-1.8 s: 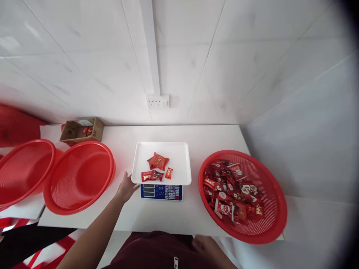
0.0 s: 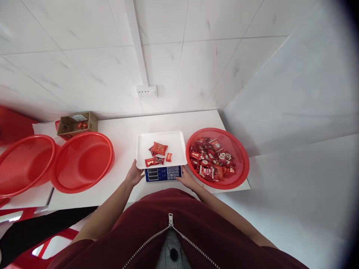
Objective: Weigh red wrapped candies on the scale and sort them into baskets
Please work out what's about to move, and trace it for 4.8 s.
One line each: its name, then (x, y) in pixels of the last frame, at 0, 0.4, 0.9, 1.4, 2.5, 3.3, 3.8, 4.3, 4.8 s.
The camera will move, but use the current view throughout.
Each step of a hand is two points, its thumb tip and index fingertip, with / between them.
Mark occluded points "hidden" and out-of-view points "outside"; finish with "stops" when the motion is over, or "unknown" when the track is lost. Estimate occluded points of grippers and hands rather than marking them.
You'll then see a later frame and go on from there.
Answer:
large square red packet: (159, 149) (159, 149) (159, 149) (166, 143) (175, 141) (169, 144) stops
long red candy with pale lettering: (150, 161) (150, 161) (150, 159) (150, 157) (152, 159) (151, 159) (152, 158) (90, 169) (90, 169)
left hand: (136, 159)/(145, 160) (145, 159)/(140, 153) (156, 161)/(153, 155) (155, 161)/(152, 153) (151, 153)/(148, 148) (154, 155)/(151, 149) (151, 154)/(147, 153) (137, 153)/(135, 148) (161, 155)/(158, 152)
right hand: (177, 177)/(177, 163) (183, 160)/(180, 157) (170, 155)/(166, 146) (168, 145)/(164, 141) (164, 161)/(159, 160) (168, 157)/(166, 149) (163, 158)/(162, 156) (169, 161)/(166, 157) (171, 162)/(167, 158)

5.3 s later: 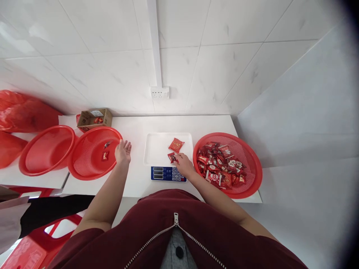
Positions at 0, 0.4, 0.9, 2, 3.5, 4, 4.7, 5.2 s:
large square red packet: (176, 145) (176, 145) (176, 145) (174, 148) (109, 153) stops
dark red candy with white print: (172, 157) (172, 156) (125, 143) (100, 150) stops
small orange-red candy: hidden (177, 158) (179, 158) hidden (96, 149) stops
left hand: (125, 137)/(128, 138) (174, 155)/(171, 151) (125, 142)/(128, 140) (156, 150)/(156, 149) (166, 162)/(168, 160) (171, 160)/(172, 159) (174, 160)/(176, 159) (188, 158)/(189, 156)
right hand: (176, 161)/(173, 156) (177, 162)/(174, 154) (179, 160)/(178, 153) (175, 154)/(172, 147) (218, 153)/(219, 150) (209, 148)/(217, 143) (227, 146)/(227, 143) (211, 146)/(207, 145)

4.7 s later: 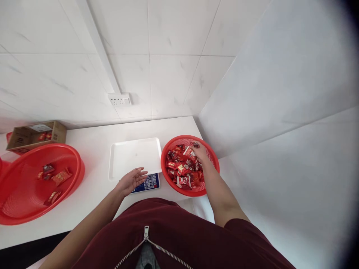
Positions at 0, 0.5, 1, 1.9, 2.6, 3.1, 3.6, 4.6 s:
red and black candy: hidden (175, 157) (128, 169) (121, 162) stops
red candy with yellow lettering: hidden hidden hidden hidden (186, 155) (146, 173) (126, 163) (132, 159)
left hand: (142, 169)/(143, 168) (152, 166)/(154, 163) (129, 161)/(127, 156) (125, 171)/(126, 168) (138, 173)/(138, 171) (144, 171)/(147, 171) (132, 168)/(126, 159) (145, 175)/(142, 164)
right hand: (190, 146)/(190, 143) (172, 149)/(171, 149) (146, 156)/(147, 156) (180, 163)/(183, 153) (181, 157)/(182, 153) (146, 178)/(145, 167) (171, 166)/(171, 156) (171, 167)/(169, 160)

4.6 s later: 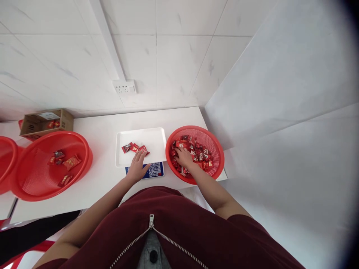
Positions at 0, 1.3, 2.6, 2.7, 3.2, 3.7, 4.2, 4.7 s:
red candy with yellow lettering: (181, 144) (130, 156) (130, 153) stops
white and green packet: hidden hidden (185, 156) (185, 156) (184, 156) (184, 156) (181, 146) (146, 141)
left hand: (149, 163)/(146, 152) (133, 158)/(127, 149) (143, 162)/(140, 153) (143, 162)/(141, 154) (144, 161)/(143, 154) (146, 165)/(145, 160) (145, 168)/(146, 163) (142, 166)/(139, 157)
right hand: (175, 157)/(173, 150) (178, 157)/(176, 152) (192, 159)/(193, 148) (188, 174)/(185, 165) (185, 158)/(184, 149) (187, 159)/(185, 153) (181, 148)/(182, 145) (151, 157)/(151, 148)

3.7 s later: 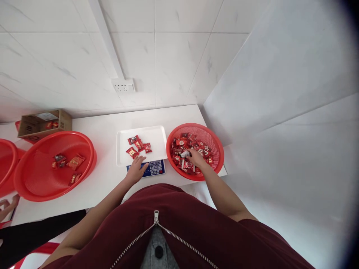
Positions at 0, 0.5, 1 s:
white and green packet: (185, 154) (181, 144) (146, 140)
right hand: (188, 156)/(186, 151) (182, 145)/(182, 143) (152, 156)/(151, 146)

